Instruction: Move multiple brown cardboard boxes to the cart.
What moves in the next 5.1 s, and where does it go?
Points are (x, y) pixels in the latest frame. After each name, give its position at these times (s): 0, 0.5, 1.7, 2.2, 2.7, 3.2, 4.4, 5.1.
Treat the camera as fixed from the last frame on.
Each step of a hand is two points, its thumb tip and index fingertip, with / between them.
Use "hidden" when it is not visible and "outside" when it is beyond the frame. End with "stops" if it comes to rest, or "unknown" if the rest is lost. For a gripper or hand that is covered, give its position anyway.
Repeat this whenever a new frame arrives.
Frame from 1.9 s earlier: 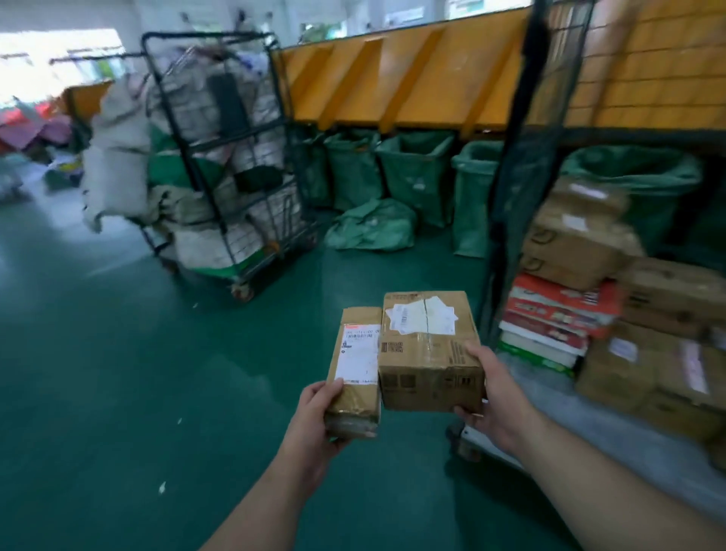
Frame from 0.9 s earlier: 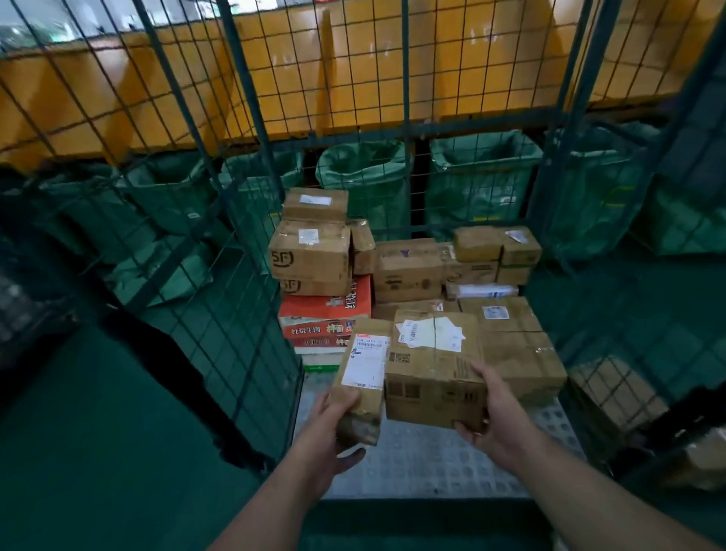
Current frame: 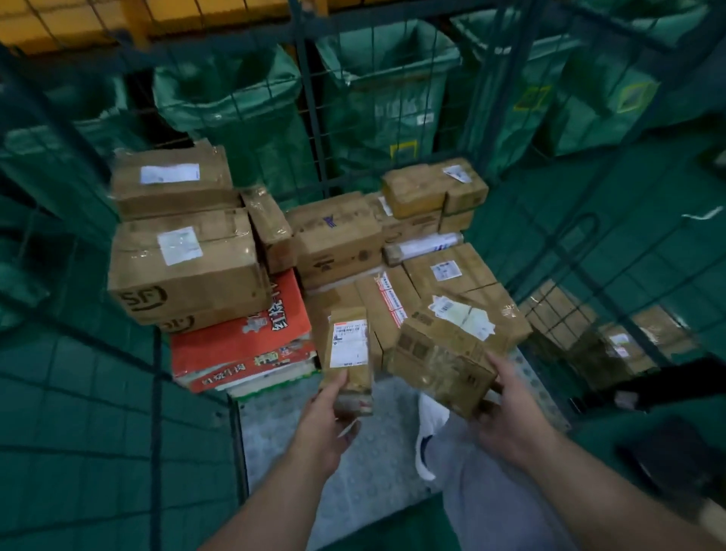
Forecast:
narrow brown cardboard box with white label: (348, 357) (340, 243) (313, 203) (305, 202) (293, 208) (291, 215) stops
brown SF box with overlapping white labels: (448, 349) (430, 253) (354, 191) stops
left hand: (350, 372)/(350, 381) (351, 262)/(351, 269) (321, 217)/(322, 229) (309, 208)/(309, 224) (288, 220)/(294, 234) (292, 227)/(303, 239) (347, 276)/(351, 288) (392, 402)/(392, 409)
right hand: (479, 351)/(462, 365) (427, 267)/(424, 280) (345, 197)/(341, 210) (350, 198)/(346, 207) (355, 196)/(353, 214) (358, 228)/(357, 238) (386, 265)/(382, 275) (403, 419)/(395, 426)

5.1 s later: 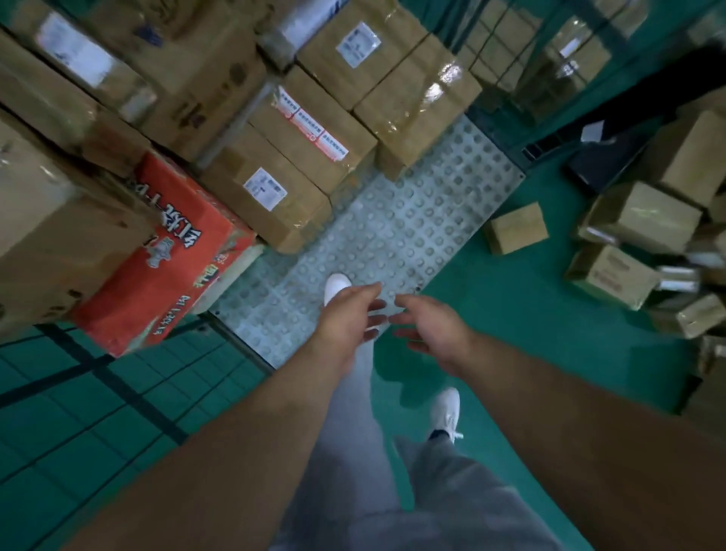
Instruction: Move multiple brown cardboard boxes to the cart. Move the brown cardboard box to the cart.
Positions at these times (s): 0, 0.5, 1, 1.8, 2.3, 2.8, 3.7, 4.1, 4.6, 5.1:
small brown box with green pattern: (517, 228) (517, 228) (517, 228) (517, 228) (518, 229) (536, 268) (582, 247) (417, 218) (358, 138) (262, 67)
left hand: (378, 286)/(381, 292) (541, 410)/(541, 419) (626, 401)/(614, 401) (550, 268)/(546, 272) (514, 254)/(499, 253) (528, 274)/(519, 262) (583, 263)/(526, 245) (480, 266)/(453, 271) (380, 209)/(384, 212) (294, 141)/(280, 131)
right hand: (397, 296)/(391, 305) (582, 416)/(566, 412) (668, 436)/(649, 433) (597, 273)/(597, 275) unknown

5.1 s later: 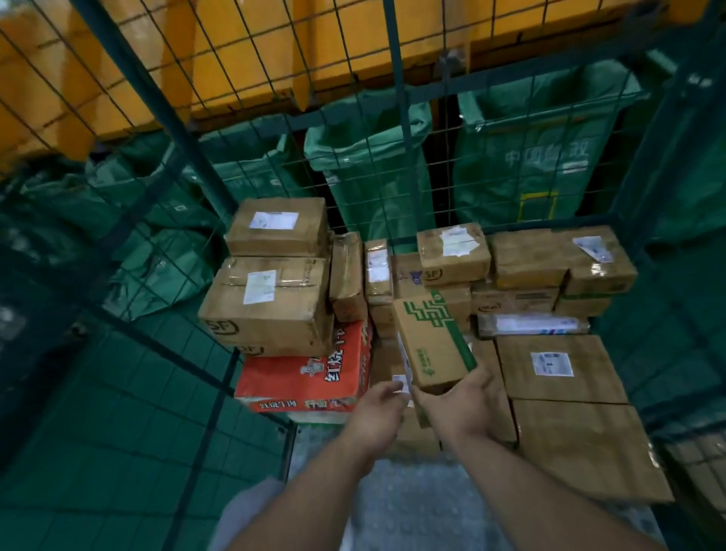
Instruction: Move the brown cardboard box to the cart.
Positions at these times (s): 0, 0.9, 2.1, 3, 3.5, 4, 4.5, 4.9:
small brown box with green pattern: (434, 341) (413, 296) (410, 286) (412, 282) (401, 255) stops
left hand: (404, 392)/(405, 380) (376, 333)/(377, 331) (392, 320)/(394, 319) (407, 298)/(414, 302) (393, 291)/(399, 296) (395, 351)/(401, 354) (437, 461)/(442, 467) (428, 495)/(435, 495)
right hand: (407, 386)/(474, 362) (401, 322)/(447, 295) (399, 316)/(439, 288) (398, 306)/(436, 288) (404, 272)/(406, 270) (418, 350)/(420, 342) (453, 499)/(445, 505) (470, 502)/(452, 504)

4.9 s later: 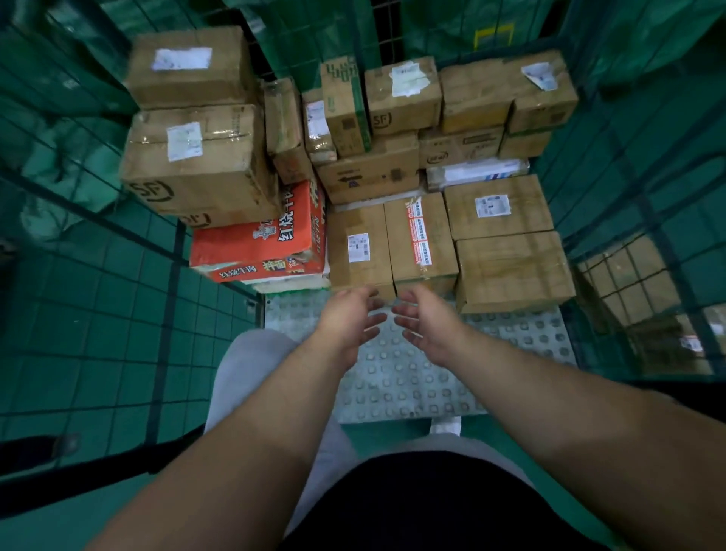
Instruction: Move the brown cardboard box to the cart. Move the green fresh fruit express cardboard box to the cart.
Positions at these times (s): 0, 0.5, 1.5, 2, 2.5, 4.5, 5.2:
left hand: (371, 288)/(379, 290) (381, 386)/(387, 390) outside outside unknown
right hand: (408, 290)/(394, 297) (446, 391)/(431, 391) outside outside unknown

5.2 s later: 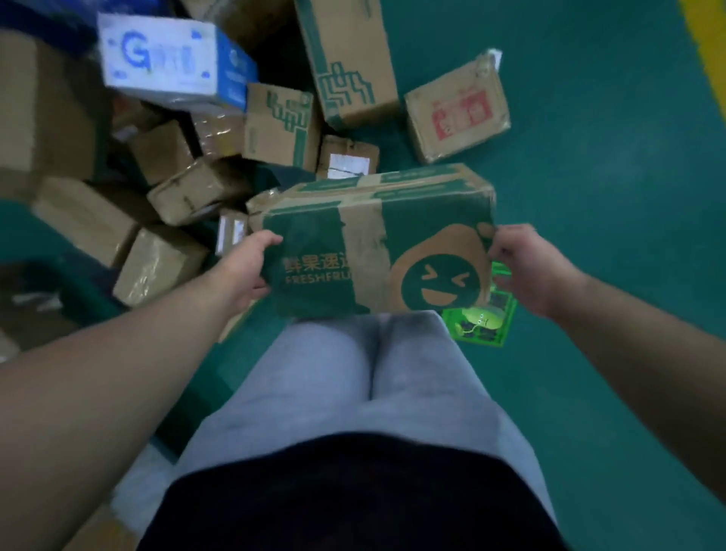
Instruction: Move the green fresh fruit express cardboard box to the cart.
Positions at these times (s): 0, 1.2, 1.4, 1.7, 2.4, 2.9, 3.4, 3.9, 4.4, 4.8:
green and brown fresh fruit express box: (378, 242) outside outside outside outside outside outside outside outside outside
left hand: (281, 239)/(289, 247) outside outside outside outside outside outside outside outside outside
right hand: (484, 264)/(482, 248) outside outside outside outside outside outside outside outside outside

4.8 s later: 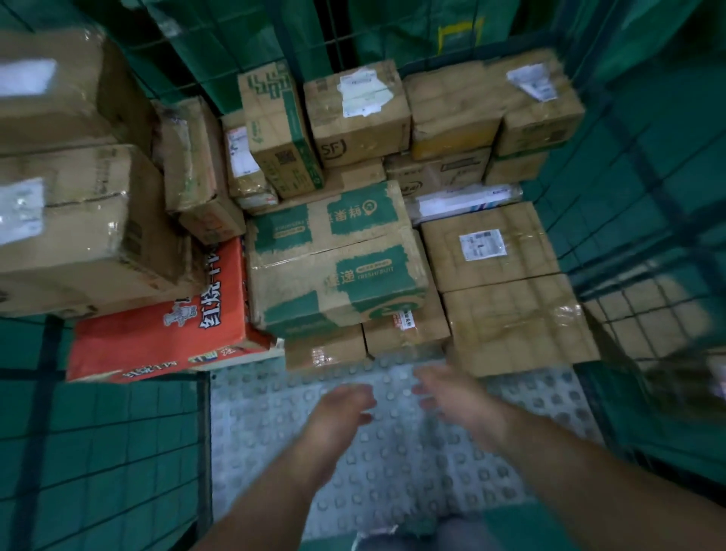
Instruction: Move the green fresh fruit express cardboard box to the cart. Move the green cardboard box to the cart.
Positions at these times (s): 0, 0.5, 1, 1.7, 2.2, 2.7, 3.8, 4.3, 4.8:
left hand: (374, 390)/(377, 392) outside outside unknown
right hand: (417, 372)/(414, 380) outside unknown

